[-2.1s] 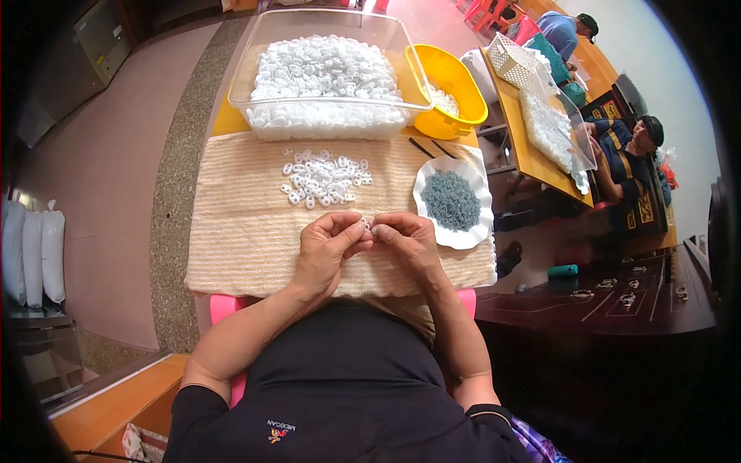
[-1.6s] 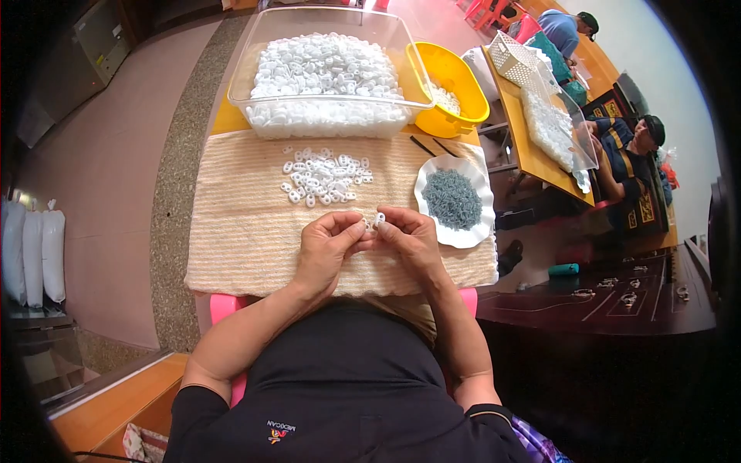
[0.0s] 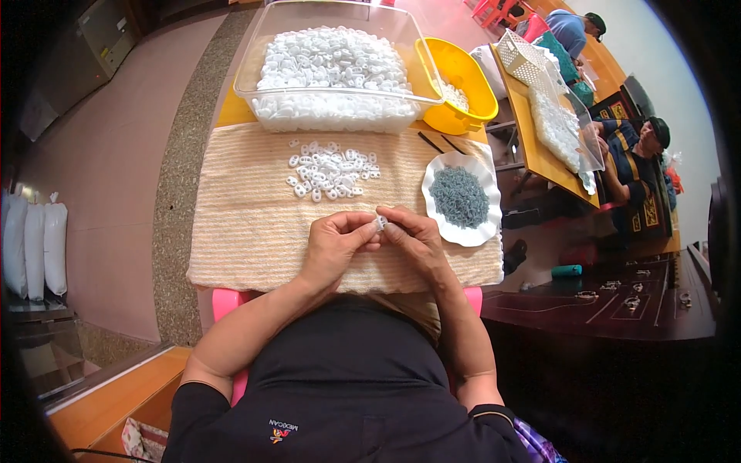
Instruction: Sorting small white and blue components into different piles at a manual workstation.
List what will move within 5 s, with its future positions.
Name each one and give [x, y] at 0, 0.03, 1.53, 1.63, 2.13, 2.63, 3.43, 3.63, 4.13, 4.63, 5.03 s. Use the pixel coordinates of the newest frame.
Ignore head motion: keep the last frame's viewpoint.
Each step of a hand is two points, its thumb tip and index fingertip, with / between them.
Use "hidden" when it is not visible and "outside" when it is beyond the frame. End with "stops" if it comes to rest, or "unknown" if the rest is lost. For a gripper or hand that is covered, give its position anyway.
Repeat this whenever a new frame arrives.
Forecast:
small white plastic piece: [380, 222] [380, 222] [438, 173] [463, 146] hidden hidden hidden hidden hidden hidden hidden
left hand: [373, 225]/[375, 219] [373, 225]/[375, 219] [377, 225]/[380, 226] [378, 227]/[381, 228] [386, 233]/[389, 231] [397, 246]/[401, 243] [381, 233]/[381, 225] stops
right hand: [388, 228]/[378, 212] [388, 228]/[378, 213] [438, 177]/[435, 168] [463, 144]/[460, 138] [391, 167]/[390, 155] [367, 197]/[367, 190] [389, 232]/[383, 224] [386, 229]/[382, 223] [392, 248]/[387, 234] [445, 243]/[455, 226] [441, 243]/[452, 227]

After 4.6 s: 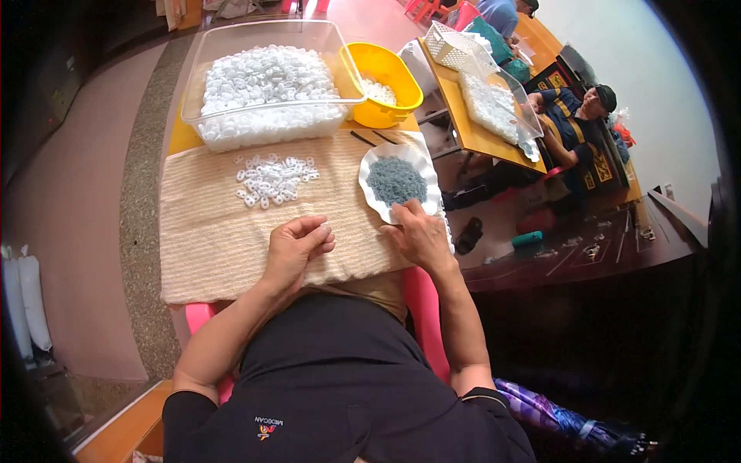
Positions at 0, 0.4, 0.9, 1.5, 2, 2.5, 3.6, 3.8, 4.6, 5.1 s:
right hand: [390, 228]/[396, 211] [386, 228]/[394, 212] [385, 225]/[387, 219] [344, 229]/[339, 226] [340, 232]/[338, 229] [342, 231]/[338, 227] [343, 229]/[340, 228] [342, 230]/[339, 229] [342, 233]/[341, 236] [341, 233]/[339, 235]

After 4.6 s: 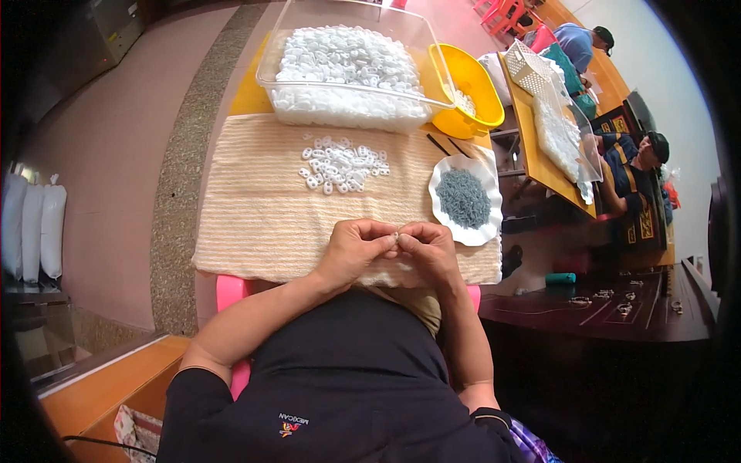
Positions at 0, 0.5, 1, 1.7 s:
right hand: [401, 237]/[398, 239] [400, 237]/[397, 238] [427, 279]/[427, 273] [349, 230]/[335, 215]

